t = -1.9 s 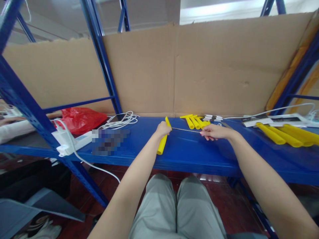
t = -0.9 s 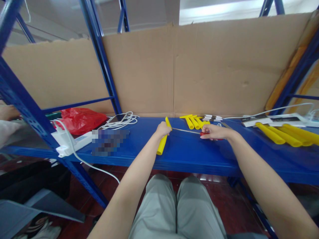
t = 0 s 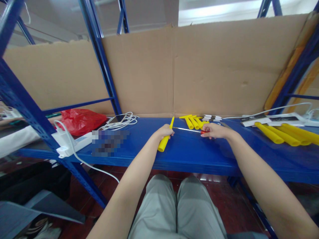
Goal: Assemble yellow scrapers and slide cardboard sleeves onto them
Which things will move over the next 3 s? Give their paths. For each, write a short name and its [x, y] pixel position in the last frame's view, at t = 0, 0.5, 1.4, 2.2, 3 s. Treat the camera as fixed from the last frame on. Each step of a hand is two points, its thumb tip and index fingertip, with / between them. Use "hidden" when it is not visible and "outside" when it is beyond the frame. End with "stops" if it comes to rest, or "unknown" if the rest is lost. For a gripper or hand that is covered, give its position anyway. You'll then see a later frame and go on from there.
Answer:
right hand: [197, 137]/[203, 134] [196, 136]/[202, 132] [197, 134]/[203, 136] [198, 134]/[204, 136] [207, 132]/[208, 134]

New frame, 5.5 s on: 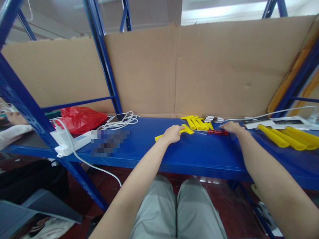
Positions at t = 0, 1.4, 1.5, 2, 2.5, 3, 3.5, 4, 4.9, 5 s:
left hand: [180, 134]/[185, 127] [179, 133]/[186, 129] [179, 133]/[186, 129] [180, 133]/[189, 129] [180, 133]/[189, 130] [180, 132]/[190, 129] [182, 132]/[188, 128] [182, 132]/[192, 129] [183, 126]/[181, 116] [184, 126]/[182, 117]
right hand: [220, 126]/[221, 127] [206, 124]/[207, 125] [202, 124]/[203, 126] [192, 129]/[193, 130] [191, 130]/[192, 132] [191, 130]/[191, 131] [192, 127]/[194, 124] [191, 128]/[193, 125] [225, 129]/[222, 129] [225, 129]/[223, 129]

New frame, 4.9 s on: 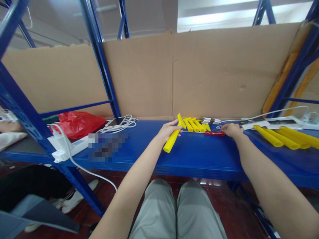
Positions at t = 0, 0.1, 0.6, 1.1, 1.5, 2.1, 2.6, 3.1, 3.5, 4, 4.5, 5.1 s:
left hand: [181, 128]/[179, 119] [182, 128]/[180, 120] [184, 133]/[183, 124] [184, 133]/[183, 125] [185, 132]/[186, 125] [185, 131]/[188, 125] stops
right hand: [223, 130]/[220, 130] [222, 130]/[220, 130] [222, 131]/[222, 131] [219, 124]/[218, 124] [193, 122]/[193, 125] [188, 124]/[189, 126] [186, 124]/[189, 123] [186, 123]/[188, 124] [187, 123]/[189, 125] [186, 123]/[188, 128] stops

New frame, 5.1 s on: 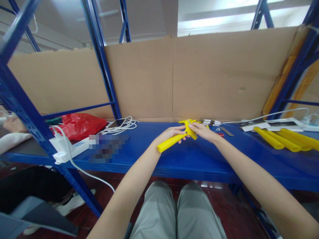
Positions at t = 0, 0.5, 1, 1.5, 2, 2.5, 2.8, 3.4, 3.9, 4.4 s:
red-handled screwdriver: [203, 135] [203, 135] [203, 135] [202, 134] [202, 135] [204, 128] stops
left hand: [186, 134]/[189, 127] [183, 129]/[184, 121] [175, 127]/[172, 119] [176, 128]/[173, 121] [176, 130]/[173, 122] [176, 131]/[173, 123] [177, 131]/[175, 123] stops
right hand: [186, 125]/[189, 130] [188, 125]/[189, 129] [210, 133]/[213, 134] [205, 137]/[206, 135] [204, 139]/[207, 139] [206, 132]/[207, 131] stops

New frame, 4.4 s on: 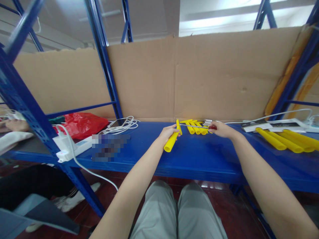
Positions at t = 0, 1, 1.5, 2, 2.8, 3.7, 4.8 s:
red-handled screwdriver: [204, 127] [200, 129] [200, 127] [199, 126] [200, 127] [199, 129] [198, 129]
left hand: [179, 131]/[177, 123] [175, 132]/[172, 123] [175, 132]/[172, 123] stops

